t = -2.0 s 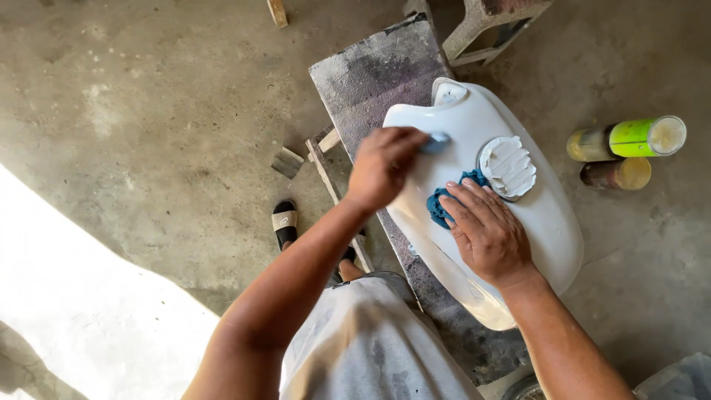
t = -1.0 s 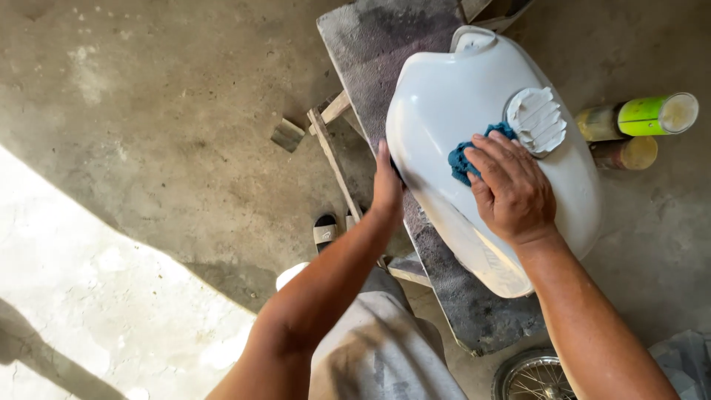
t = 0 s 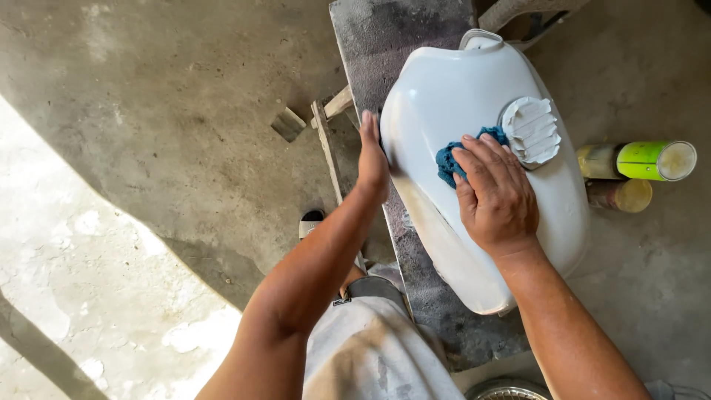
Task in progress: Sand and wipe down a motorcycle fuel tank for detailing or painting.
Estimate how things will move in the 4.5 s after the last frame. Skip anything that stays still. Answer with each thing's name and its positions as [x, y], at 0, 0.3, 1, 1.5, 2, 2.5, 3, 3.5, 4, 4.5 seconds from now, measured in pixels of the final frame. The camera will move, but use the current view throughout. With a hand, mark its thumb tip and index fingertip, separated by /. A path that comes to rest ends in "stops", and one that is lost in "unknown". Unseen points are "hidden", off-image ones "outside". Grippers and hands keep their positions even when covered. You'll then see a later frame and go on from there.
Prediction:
dark gray sanding block: [378, 131] [399, 197] [382, 140] [383, 140] [386, 119] [395, 86] [405, 69] [417, 67] [435, 64] [424, 81]
left hand: [363, 121]/[373, 116] [385, 165]/[396, 161] [369, 129]/[379, 122] [369, 126]/[385, 121] [381, 119]/[381, 107] [384, 97]/[389, 89] [397, 75]/[392, 68] [419, 92]/[414, 62] [427, 85]/[426, 57] [424, 109]/[413, 74]

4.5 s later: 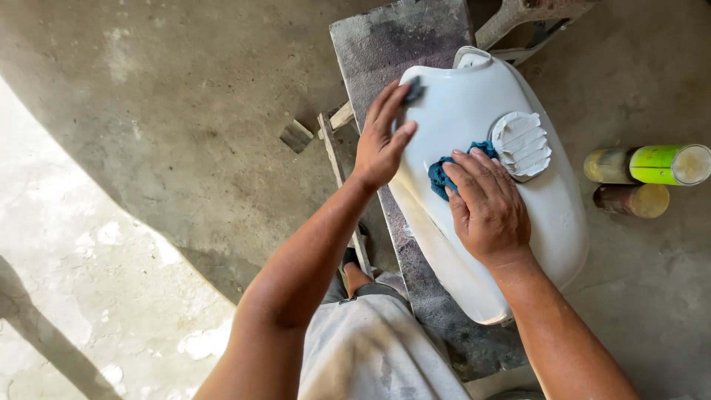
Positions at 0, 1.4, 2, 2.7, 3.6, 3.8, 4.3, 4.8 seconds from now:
dark gray sanding block: [410, 92] [436, 84] [413, 127] [423, 75] [411, 70] [417, 120] [380, 149] [384, 117]
left hand: [409, 120]/[400, 85] [441, 115]/[423, 73] [436, 199]/[425, 127] [430, 93]/[422, 71] [417, 80]/[402, 69] [452, 188]/[435, 120] [368, 123]/[387, 122] [372, 114]/[392, 106]

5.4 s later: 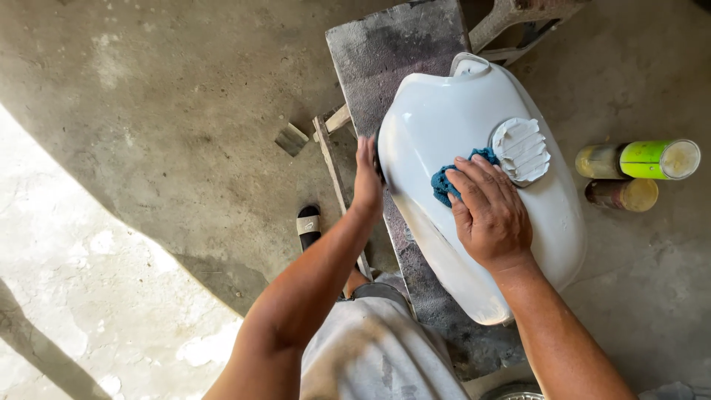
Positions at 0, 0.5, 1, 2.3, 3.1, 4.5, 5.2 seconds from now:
dark gray sanding block: [379, 164] [383, 189] [382, 179] [389, 193] [394, 195] [383, 175] [403, 160]
left hand: [361, 140]/[378, 134] [363, 165]/[378, 163] [366, 160]/[389, 156] [367, 168]/[394, 172] [383, 170]/[401, 163] [362, 152]/[391, 155] [422, 203]/[391, 159]

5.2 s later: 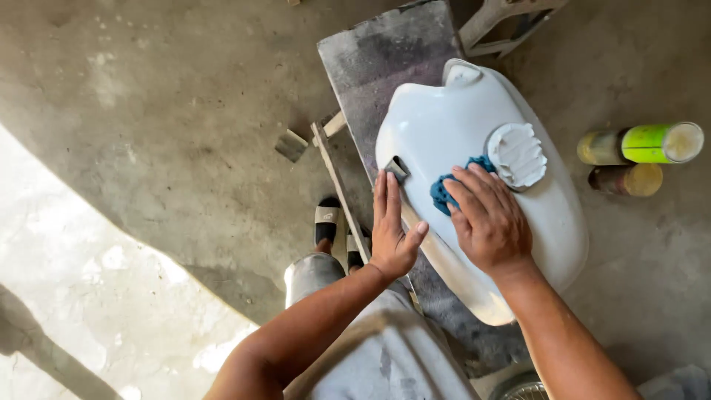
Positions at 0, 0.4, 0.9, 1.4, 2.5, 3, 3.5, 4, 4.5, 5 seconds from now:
dark gray sanding block: [394, 172] [396, 166] [396, 118] [365, 187] [299, 184] [287, 193] [300, 207] [364, 270] [340, 283] [397, 249]
blue cloth rag: [455, 184] [453, 182] [451, 187] [393, 117] hidden [388, 148] [376, 183] [460, 278] [417, 211] [488, 270]
left hand: [416, 214]/[382, 172] [432, 220]/[395, 165] [418, 154]/[392, 113] [356, 182]/[364, 175] [289, 179]/[299, 172] [276, 188]/[286, 181] [289, 202]/[298, 193] [363, 271]/[363, 255] [338, 286]/[337, 272] [397, 250]/[389, 232]
right hand: [452, 204]/[450, 180] [451, 201]/[447, 176] [449, 206]/[446, 181] [378, 140]/[388, 105] [366, 189]/[358, 169] [362, 175]/[369, 161] [361, 216]/[362, 196] [450, 307]/[436, 293] [398, 242]/[395, 229] [501, 278]/[490, 266]

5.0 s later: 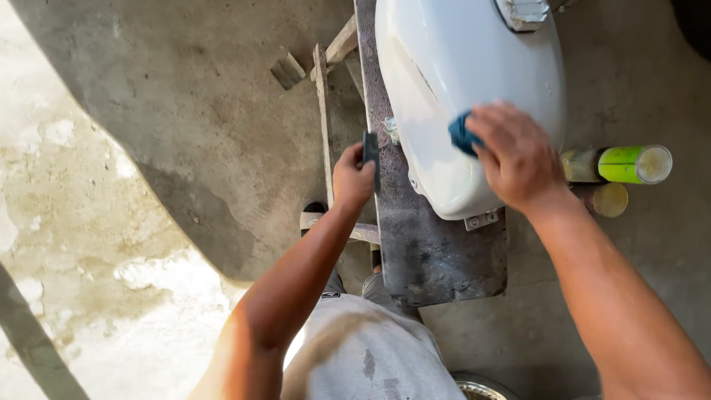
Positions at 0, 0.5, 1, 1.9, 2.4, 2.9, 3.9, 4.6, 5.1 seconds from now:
dark gray sanding block: [371, 161] [415, 182] [394, 156] [377, 119] [412, 173] [453, 150] [444, 116] [466, 124] [457, 91]
blue cloth rag: [467, 132] [464, 79] [462, 83] [460, 80] [461, 82] [490, 79] [496, 62] [506, 66] [511, 60]
left hand: [371, 161]/[365, 143] [419, 189]/[405, 170] [398, 163]/[389, 144] [378, 125]/[373, 112] [442, 187]/[406, 174] [481, 187]/[464, 151] [484, 164]/[468, 112] [488, 175]/[483, 128] [491, 146]/[468, 94]
right hand: [478, 145]/[470, 121] [466, 85]/[466, 59] [465, 91]/[466, 66] [463, 90]/[465, 64] [465, 87]/[468, 62] [493, 70]/[492, 54] [511, 51]/[507, 34] [521, 54]/[519, 35] [537, 47]/[530, 28]

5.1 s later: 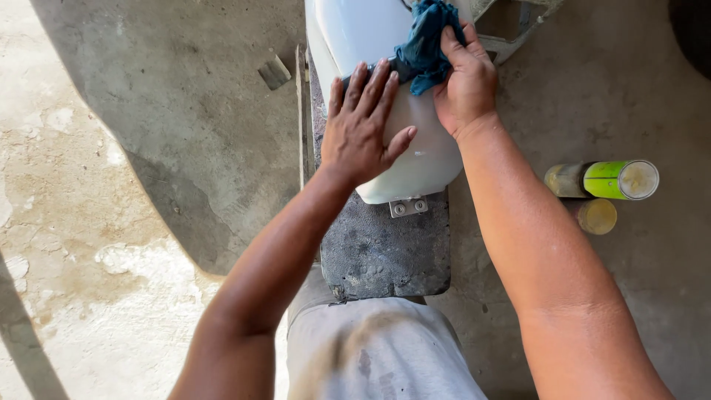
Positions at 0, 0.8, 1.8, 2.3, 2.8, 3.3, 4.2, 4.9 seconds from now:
dark gray sanding block: [375, 74] [392, 166] [400, 134] [386, 46] [386, 67] [363, 147] [549, 197] [630, 118]
blue cloth rag: [429, 44] [435, 46] [465, 91] [456, 95] [458, 131] [454, 216] [576, 206] [655, 138]
left hand: [412, 135]/[391, 80] [403, 217]/[399, 166] [411, 198]/[415, 142] [419, 102]/[403, 49] [408, 119]/[401, 70] [342, 170]/[373, 155] [549, 214]/[553, 185] [630, 131]/[627, 106]
right hand: [452, 30]/[446, 11] [467, 35]/[455, 20] [493, 77]/[480, 61] [490, 87]/[478, 73] [478, 117]/[470, 106] [474, 208]/[468, 199] [573, 203]/[583, 185] [683, 122]/[664, 118]

